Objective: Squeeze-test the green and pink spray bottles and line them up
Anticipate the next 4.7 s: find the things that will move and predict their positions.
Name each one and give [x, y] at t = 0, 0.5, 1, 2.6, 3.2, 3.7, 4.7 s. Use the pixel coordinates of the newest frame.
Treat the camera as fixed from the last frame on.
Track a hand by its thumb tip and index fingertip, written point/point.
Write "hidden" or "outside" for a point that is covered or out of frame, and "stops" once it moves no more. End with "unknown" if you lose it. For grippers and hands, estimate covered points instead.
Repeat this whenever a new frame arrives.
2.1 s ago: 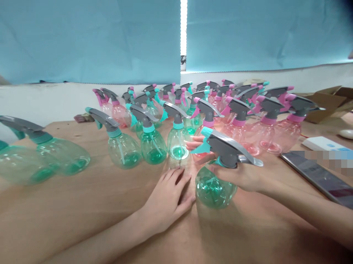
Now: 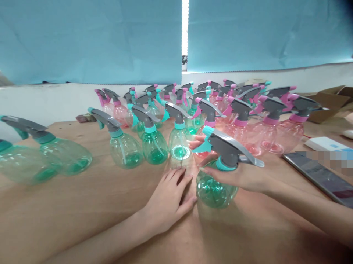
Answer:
right hand: [205, 165]/[207, 165] [205, 164]/[203, 165] [207, 163]/[198, 164] [206, 166]/[201, 165] [206, 166]/[193, 153] [205, 165]/[195, 156] [204, 166]/[192, 156]

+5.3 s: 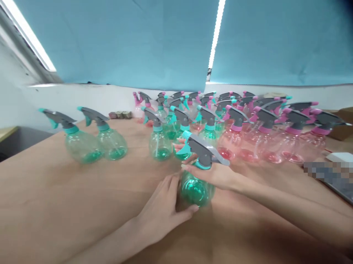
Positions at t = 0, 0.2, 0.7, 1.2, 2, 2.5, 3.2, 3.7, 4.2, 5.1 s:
green spray bottle with grey trigger head: [199, 177] [172, 181] [131, 154] [134, 144] [135, 137] stops
green spray bottle with grey trigger head: [159, 140] [159, 140] [159, 140] [159, 140] [160, 148] [201, 181] [250, 176] [250, 165] [254, 166] [252, 168]
left hand: [194, 205]/[189, 173] [178, 199]/[168, 166] [135, 165]/[123, 150] [136, 152]/[126, 139] [135, 162]/[127, 146] unknown
right hand: [183, 166]/[183, 165] [151, 172]/[153, 163] [147, 156]/[156, 148] [156, 149]/[168, 132] [150, 151]/[162, 143] [198, 198]/[205, 175] [246, 158]/[244, 150] [241, 152]/[231, 138] [246, 159]/[235, 141] [244, 155]/[234, 147]

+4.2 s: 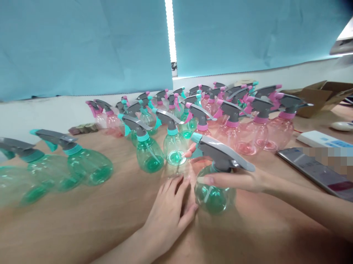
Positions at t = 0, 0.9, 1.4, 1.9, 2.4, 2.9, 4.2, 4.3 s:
right hand: [201, 179]/[188, 156] [204, 169]/[190, 163] [206, 172]/[204, 169] [197, 167]/[181, 145] [202, 168]/[188, 164] [201, 170]/[186, 162] [203, 170]/[200, 175] [205, 173]/[208, 181]

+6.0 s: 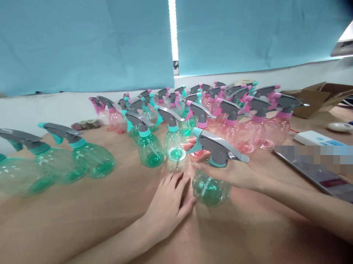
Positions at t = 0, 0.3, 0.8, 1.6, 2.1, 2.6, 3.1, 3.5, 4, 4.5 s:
right hand: [199, 165]/[195, 163] [201, 163]/[200, 162] [201, 162]/[201, 163] [204, 164]/[191, 155] [202, 166]/[187, 154] [205, 166]/[205, 169] [203, 166]/[194, 162] [202, 165]/[183, 145] [202, 166]/[183, 147] [200, 164]/[183, 149]

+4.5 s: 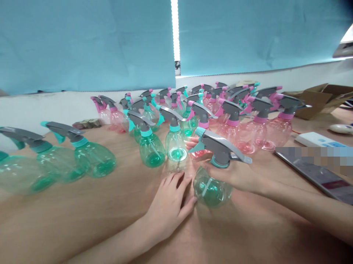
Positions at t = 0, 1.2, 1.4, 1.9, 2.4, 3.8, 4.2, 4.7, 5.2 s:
left hand: [193, 198]/[193, 179] [194, 197]/[195, 180] [194, 197]/[194, 179] [194, 197]/[194, 179] [193, 198]/[193, 180] [194, 198]/[194, 181] [193, 197]/[193, 180] [194, 196]/[194, 180] [202, 217]/[198, 176]
right hand: [202, 164]/[185, 148] [205, 166]/[187, 152] [204, 169]/[190, 159] [205, 168]/[192, 164] [202, 168]/[185, 153] [198, 164]/[184, 143] [203, 166]/[192, 158] [203, 166]/[194, 156] [194, 166]/[183, 145]

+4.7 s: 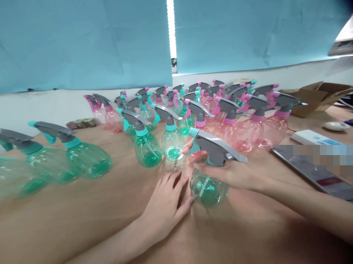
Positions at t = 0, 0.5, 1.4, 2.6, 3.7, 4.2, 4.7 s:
green spray bottle with grey trigger head: [211, 177] [210, 178] [148, 198] [119, 158] [118, 153] stops
green spray bottle with grey trigger head: [147, 144] [147, 144] [147, 144] [147, 144] [147, 149] [149, 152] [168, 187]
left hand: [191, 197]/[191, 180] [199, 217]/[195, 176] [157, 222]/[139, 185] [89, 216]/[90, 196] [131, 194]/[134, 175] [130, 190]/[131, 174] [178, 216]/[162, 174]
right hand: [199, 166]/[189, 156] [189, 166]/[178, 145] [84, 225]/[101, 179] [104, 155]/[108, 144] [136, 156]/[148, 136] [131, 157]/[150, 141] [154, 215]/[168, 183]

